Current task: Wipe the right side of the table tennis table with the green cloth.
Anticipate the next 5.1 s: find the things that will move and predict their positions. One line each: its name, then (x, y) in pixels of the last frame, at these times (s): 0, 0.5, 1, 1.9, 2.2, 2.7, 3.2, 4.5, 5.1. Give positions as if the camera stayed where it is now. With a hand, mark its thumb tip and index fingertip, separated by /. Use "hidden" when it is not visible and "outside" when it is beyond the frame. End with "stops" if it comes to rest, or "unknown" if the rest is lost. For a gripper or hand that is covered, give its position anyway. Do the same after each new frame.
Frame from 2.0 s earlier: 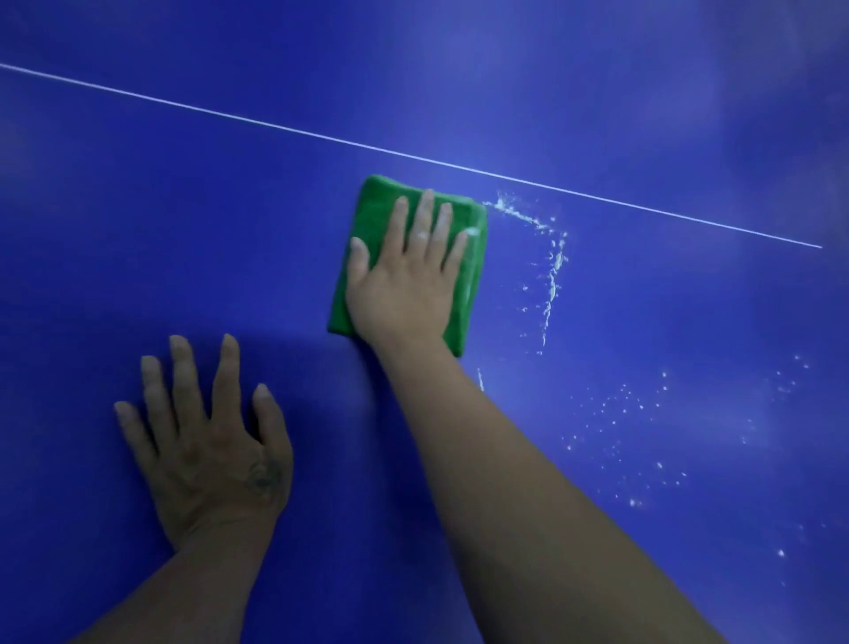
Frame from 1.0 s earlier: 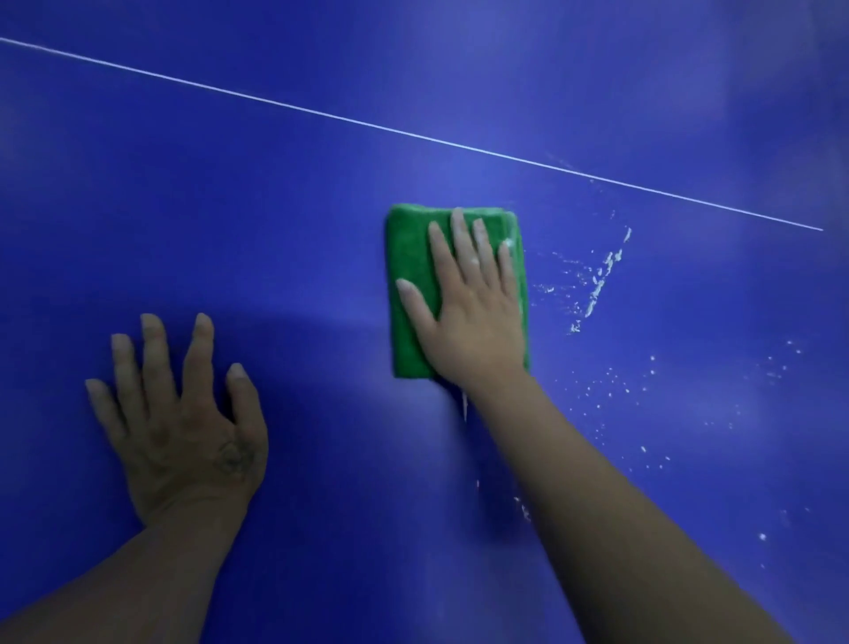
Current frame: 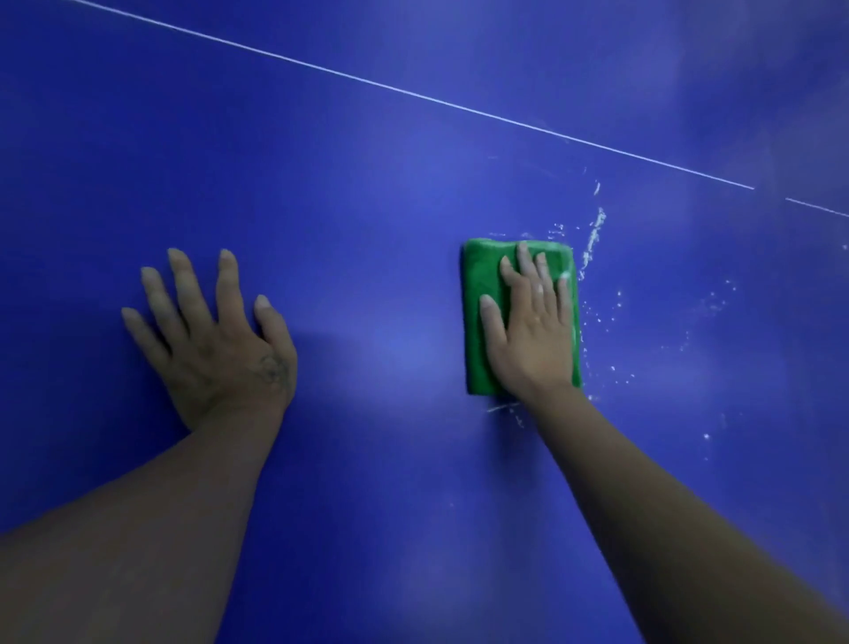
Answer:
green cloth: (521, 317) (474, 508) (470, 565) outside (652, 587) (680, 584) outside (546, 356) (536, 438)
left hand: (255, 300)/(207, 257) (256, 307)/(209, 260) (347, 483)/(320, 424) (432, 537)/(376, 496) (429, 533)/(373, 493) (423, 531)/(371, 494) (424, 529)/(372, 491) (421, 526)/(367, 487) (415, 526)/(362, 489)
right hand: (488, 298)/(507, 265) (429, 507)/(442, 442) (437, 539)/(466, 483) outside/(600, 597) (604, 578)/(619, 519) (636, 593)/(641, 526) outside/(593, 592) (513, 352)/(529, 303) (503, 435)/(526, 373)

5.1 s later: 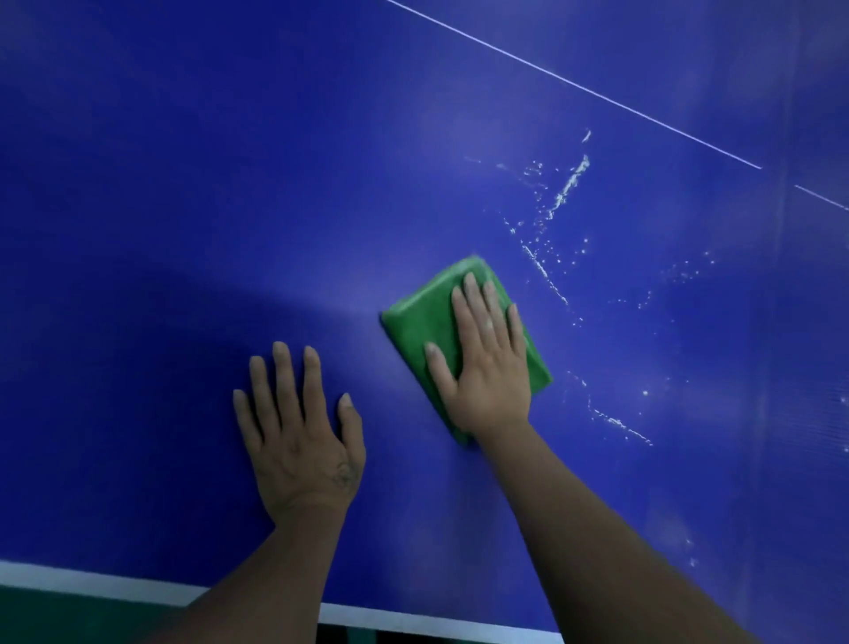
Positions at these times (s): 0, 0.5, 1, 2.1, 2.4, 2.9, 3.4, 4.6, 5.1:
green cloth: (466, 348) (486, 281) (473, 232) (545, 153) (542, 152) (554, 75) (602, 213) (647, 191) (666, 183)
left hand: (336, 397)/(294, 354) (355, 349)/(324, 304) (387, 192)/(370, 143) (389, 191)/(370, 144) (388, 189)/(368, 144) (390, 190)/(371, 144) (390, 189)/(370, 145) (403, 201)/(377, 159) (480, 263)/(449, 225)
right hand: (435, 339)/(468, 287) (478, 284)/(490, 231) (452, 242)/(467, 183) (527, 164)/(551, 121) (523, 180)/(529, 110) (526, 76)/(551, 27) (574, 191)/(621, 179) (621, 169)/(658, 150) (635, 178)/(661, 141)

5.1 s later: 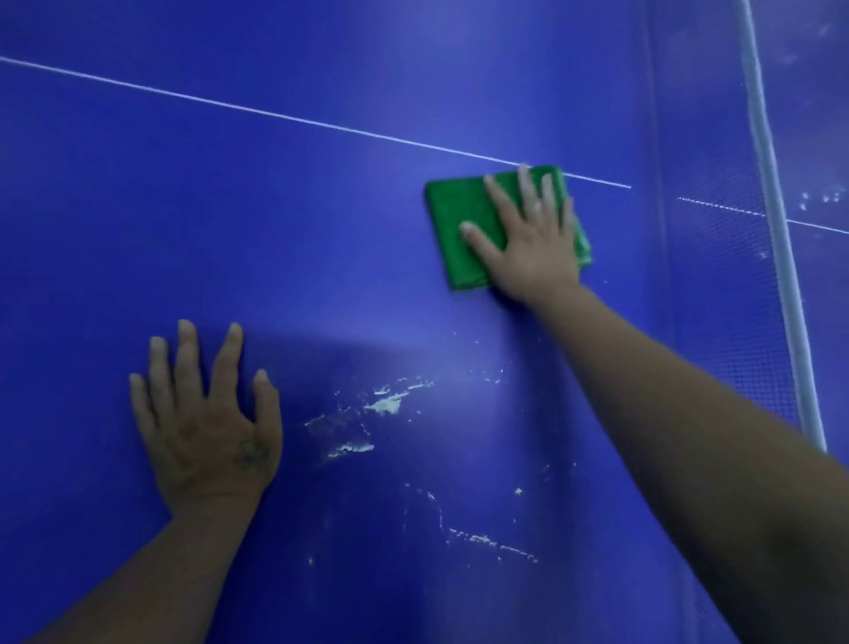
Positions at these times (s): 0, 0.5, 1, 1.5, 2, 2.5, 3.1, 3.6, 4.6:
green cloth: (507, 227) (572, 331) (468, 279) (438, 335) (395, 442) (530, 333) (539, 386) (437, 515) (369, 549)
left hand: (256, 375)/(220, 331) (253, 368)/(216, 326) (249, 369)/(217, 325) (245, 369)/(214, 326) (229, 368)/(215, 333) (218, 481)/(193, 425) (212, 487)/(186, 433) (206, 488)/(186, 433) (186, 499)/(170, 437)
right hand: (465, 229)/(493, 181) (536, 315)/(585, 288) (425, 259)/(476, 228) (388, 328)/(433, 281) (346, 469)/(361, 391) (484, 328)/(525, 279) (501, 363)/(556, 334) (389, 527)/(430, 456) (327, 582)/(335, 496)

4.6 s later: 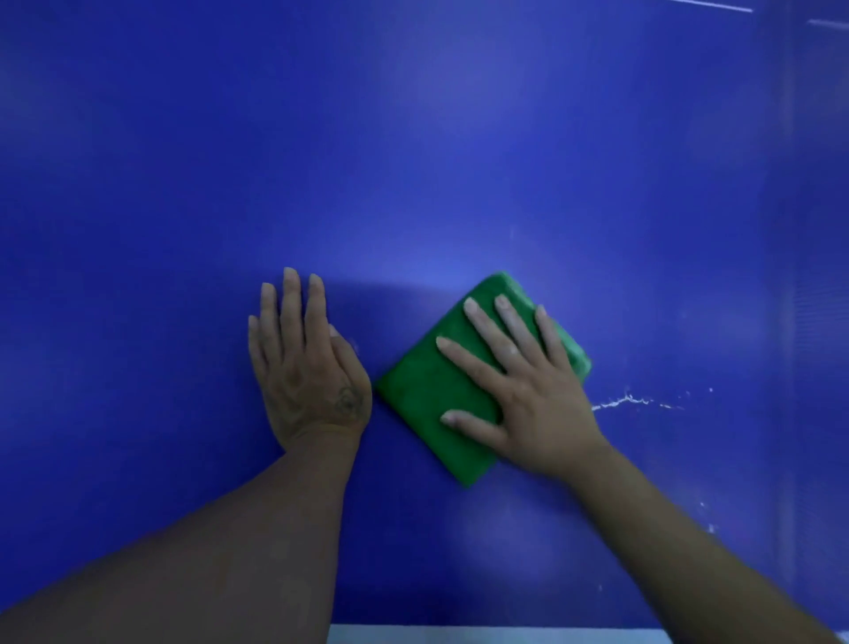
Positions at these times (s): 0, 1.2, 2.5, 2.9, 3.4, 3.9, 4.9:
green cloth: (483, 377) (642, 343) (525, 481) (544, 371) (401, 341) (455, 460) (538, 375)
left hand: (321, 330)/(299, 279) (327, 332)/(300, 282) (331, 339)/(306, 287) (308, 516)/(288, 462) (295, 512)/(270, 469) (294, 510)/(276, 470) (298, 515)/(276, 475)
right hand: (446, 405)/(448, 334) (613, 314)/(677, 300) (480, 494)/(503, 425) (495, 368)/(542, 310) (350, 367)/(364, 294) (411, 484)/(421, 409) (490, 378)/(528, 312)

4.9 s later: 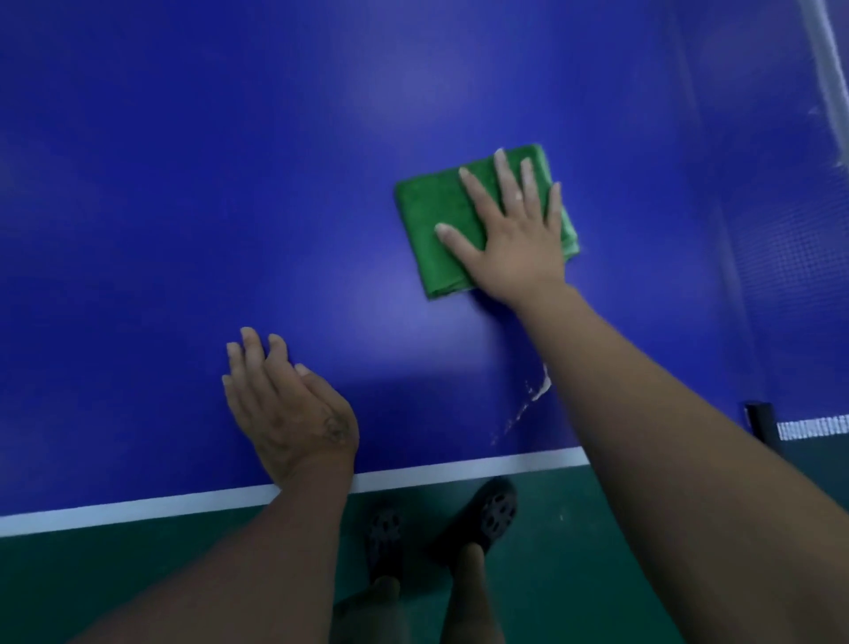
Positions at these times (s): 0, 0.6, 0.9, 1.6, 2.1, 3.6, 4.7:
green cloth: (487, 220) (549, 399) (486, 350) (442, 284) (628, 431) (548, 456) (494, 408)
left hand: (289, 372)/(265, 344) (291, 374)/(266, 344) (290, 374)/(265, 344) (292, 371)/(266, 341) (297, 371)/(265, 344) (294, 369)/(263, 342) (323, 369)/(293, 334)
right hand: (442, 225)/(468, 169) (507, 396)/(545, 340) (430, 353)/(469, 293) (391, 293)/(412, 231) (584, 415)/(630, 369) (507, 465)/(539, 406) (447, 402)/(481, 344)

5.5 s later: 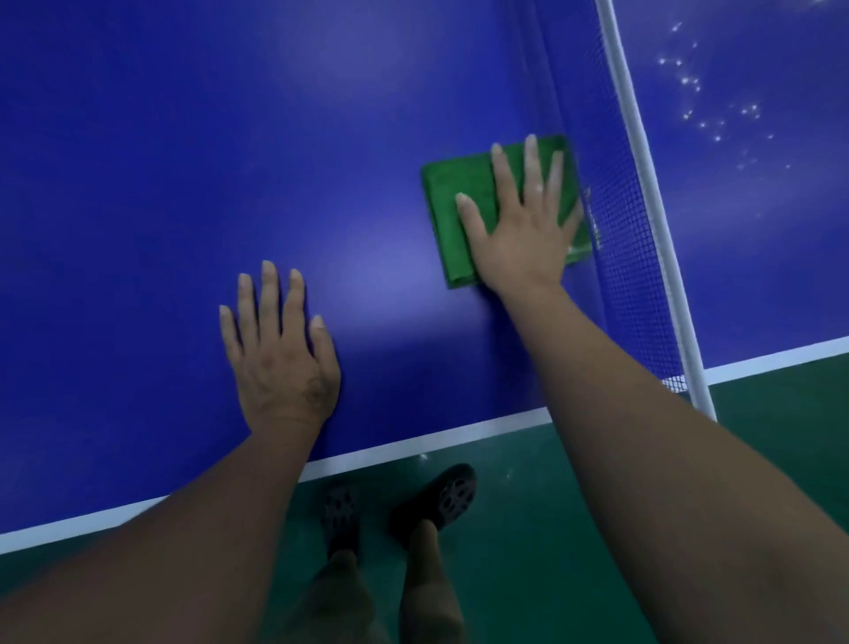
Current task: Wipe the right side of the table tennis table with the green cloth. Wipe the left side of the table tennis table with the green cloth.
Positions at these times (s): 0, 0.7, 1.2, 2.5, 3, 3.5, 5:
green cloth: (507, 210) (510, 361) (465, 439) outside outside outside outside
left hand: (310, 317)/(281, 272) (308, 321)/(278, 275) (308, 325)/(279, 279) outside outside outside outside
right hand: (464, 197)/(502, 151) (466, 341)/(512, 297) (407, 440)/(482, 395) outside outside outside outside

